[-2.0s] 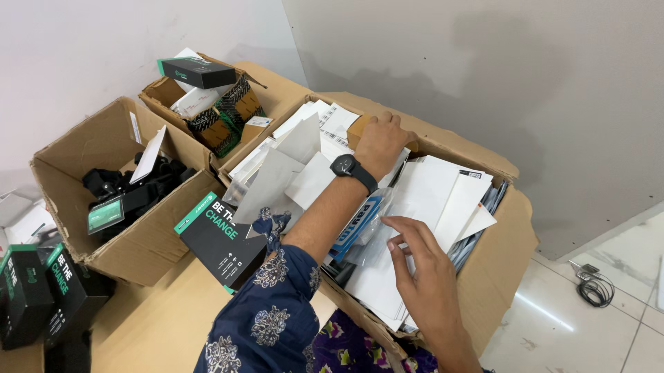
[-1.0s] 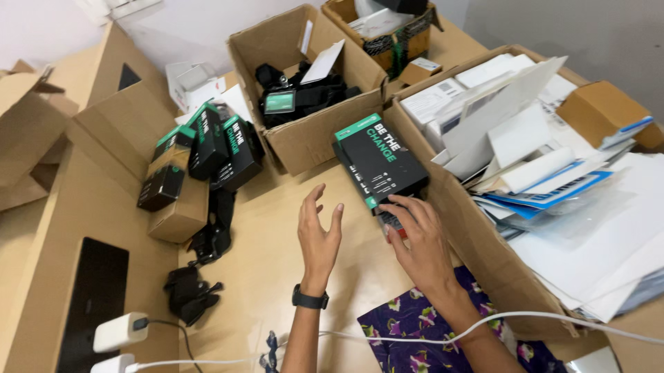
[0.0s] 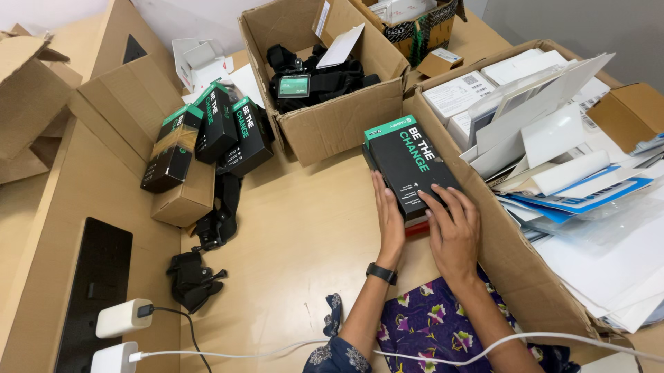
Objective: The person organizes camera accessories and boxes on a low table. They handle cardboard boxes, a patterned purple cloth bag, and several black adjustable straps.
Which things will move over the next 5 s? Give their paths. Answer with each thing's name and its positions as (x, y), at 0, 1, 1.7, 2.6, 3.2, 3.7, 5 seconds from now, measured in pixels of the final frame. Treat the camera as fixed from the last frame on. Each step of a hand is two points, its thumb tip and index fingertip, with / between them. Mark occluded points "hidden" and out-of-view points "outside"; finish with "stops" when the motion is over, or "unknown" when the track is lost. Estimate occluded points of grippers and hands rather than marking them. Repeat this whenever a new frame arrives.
black and green 'Be the Change' box: (409, 166) (405, 152) (403, 145) (411, 147) (417, 153) (418, 152) (413, 143)
left hand: (386, 189)/(377, 171) (385, 196)/(378, 175) (385, 188)/(378, 168) (391, 185)/(384, 167) (421, 205)/(389, 175) (417, 204)/(388, 173) (316, 189)/(309, 152)
right hand: (430, 212)/(423, 193) (417, 197)/(412, 181) (419, 187)/(413, 169) (423, 189)/(420, 170) (431, 197)/(428, 178) (427, 204)/(425, 178) (363, 227)/(359, 209)

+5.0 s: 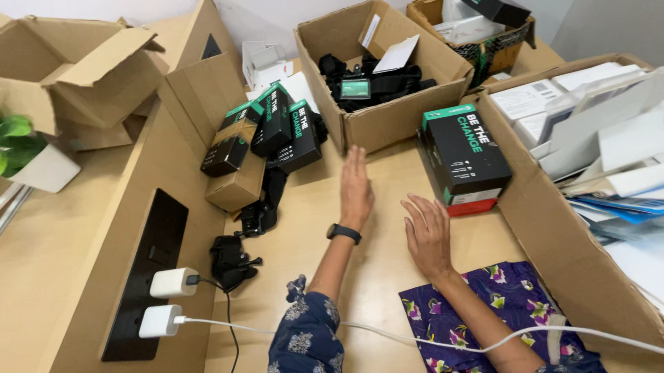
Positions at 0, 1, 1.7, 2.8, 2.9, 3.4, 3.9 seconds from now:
purple floral cloth bag: (482, 319) (479, 335) (402, 245) (397, 231) (399, 234) (381, 212) (398, 214)
black and green 'Be the Change' box: (271, 120) (342, 207) (316, 217) (313, 216) (314, 218) (310, 209) (306, 210)
left hand: (360, 183)/(359, 147) (345, 254)/(348, 219) (312, 263)/(307, 227) (299, 263)/(293, 231) (300, 261)/(293, 231) (305, 254)/(286, 235) (311, 250)/(286, 241)
right hand: (406, 220)/(405, 201) (419, 242)/(413, 234) (378, 235)/(374, 223) (364, 275)/(364, 251) (376, 284)/(368, 259) (362, 190)/(360, 178) (382, 207)/(387, 197)

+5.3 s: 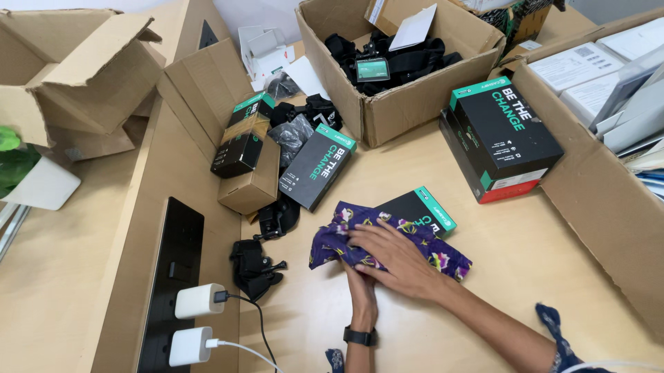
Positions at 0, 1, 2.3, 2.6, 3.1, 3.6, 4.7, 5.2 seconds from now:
purple floral cloth bag: (384, 240) (382, 224) (362, 224) (387, 208) (418, 242) (422, 259) (528, 214) (517, 233)
black and green 'Be the Change' box: (410, 218) (378, 222) (372, 259) (364, 244) (384, 252) (389, 250) (467, 248) (438, 202)
left hand: (344, 253)/(346, 242) (383, 263)/(366, 252) (380, 260)/(351, 241) (369, 252)/(358, 247) (372, 254)/(379, 247) (383, 254)/(376, 238) (417, 228)/(433, 220) (394, 208)/(418, 200)
right hand: (358, 265)/(354, 242) (371, 211)/(368, 201) (341, 261)/(333, 231) (331, 189)/(343, 175) (387, 219)/(393, 197) (395, 281)/(387, 241) (511, 163)/(476, 150) (497, 188)/(486, 157)

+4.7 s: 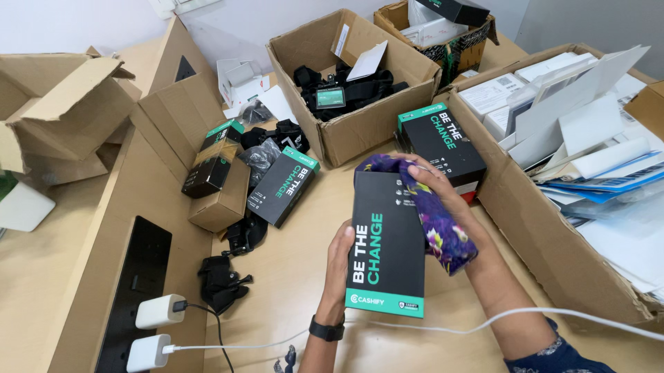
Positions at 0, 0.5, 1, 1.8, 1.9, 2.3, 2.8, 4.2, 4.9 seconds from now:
purple floral cloth bag: (431, 210) (435, 229) (427, 202) (465, 262) (475, 270) (475, 267) (388, 240) (386, 210) (364, 230)
black and green 'Be the Change' box: (387, 241) (369, 205) (405, 239) (435, 126) (436, 129) (445, 127) stops
black and green 'Be the Change' box: (283, 185) (283, 185) (283, 185) (283, 185) (283, 185) (283, 185) (283, 185) (384, 257) (360, 231)
left hand: (351, 228)/(368, 222) (333, 213)/(356, 205) (380, 230)/(402, 230) (468, 125)/(407, 106) (469, 131)/(409, 111) (473, 110)/(414, 97) (386, 216)/(378, 207) (366, 239)/(389, 239) (347, 240)/(360, 227)
right hand: (411, 170)/(391, 161) (414, 192)/(410, 167) (408, 185)/(405, 157) (456, 243)/(462, 221) (462, 247)/(463, 229) (474, 245)/(468, 229) (405, 236)/(411, 191) (382, 227)/(383, 200) (372, 266)/(360, 240)

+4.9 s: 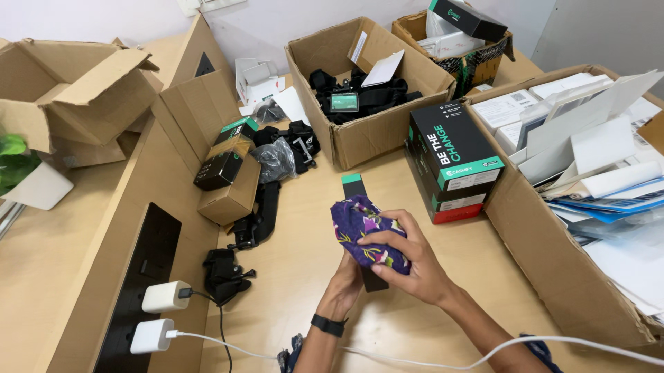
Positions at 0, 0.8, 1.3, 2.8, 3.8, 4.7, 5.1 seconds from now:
purple floral cloth bag: (370, 234) (378, 233) (379, 183) (407, 234) (408, 218) (351, 206) (377, 212)
black and green 'Be the Change' box: (365, 236) (345, 223) (382, 248) (360, 204) (377, 206) (364, 245) (383, 257)
left hand: (351, 244)/(365, 232) (322, 226)/(336, 218) (356, 238)/(346, 224) (342, 203)/(343, 194) (381, 212)/(370, 206) (384, 249)/(359, 229) (397, 258)/(374, 230)
right hand: (376, 270)/(365, 244) (371, 272)/(370, 250) (368, 212)/(371, 186) (414, 205)/(422, 190) (406, 207)/(421, 179) (364, 236)/(368, 195) (393, 240)/(385, 191)

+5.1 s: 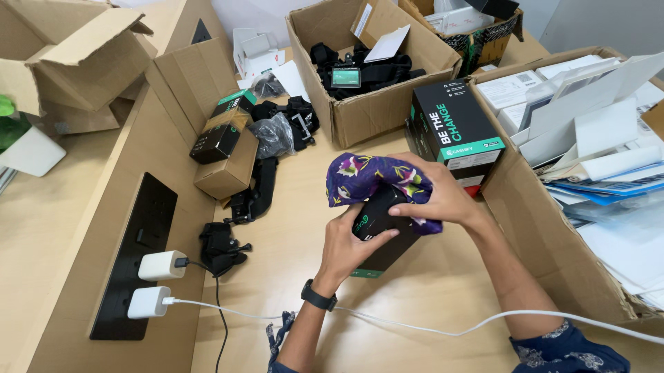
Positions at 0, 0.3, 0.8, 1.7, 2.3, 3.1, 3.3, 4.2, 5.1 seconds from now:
purple floral cloth bag: (379, 184) (417, 194) (393, 169) (423, 236) (436, 242) (424, 222) (383, 218) (376, 191) (364, 148)
black and green 'Be the Change' box: (382, 230) (355, 211) (385, 222) (422, 127) (461, 102) (468, 104) stops
left hand: (396, 232)/(374, 204) (349, 200)/(343, 185) (378, 213)/(372, 188) (444, 135)/(382, 95) (492, 96)/(431, 65) (401, 161)/(385, 166) (353, 189)/(379, 193) (354, 203)/(356, 178) (299, 162)/(300, 151)
right hand: (393, 213)/(387, 164) (422, 205)/(411, 169) (393, 192)/(397, 154) (430, 219)/(428, 199) (434, 228)/(435, 205) (427, 225)/(433, 200) (392, 230)/(393, 190) (395, 188)/(393, 152) (421, 157)/(423, 146)

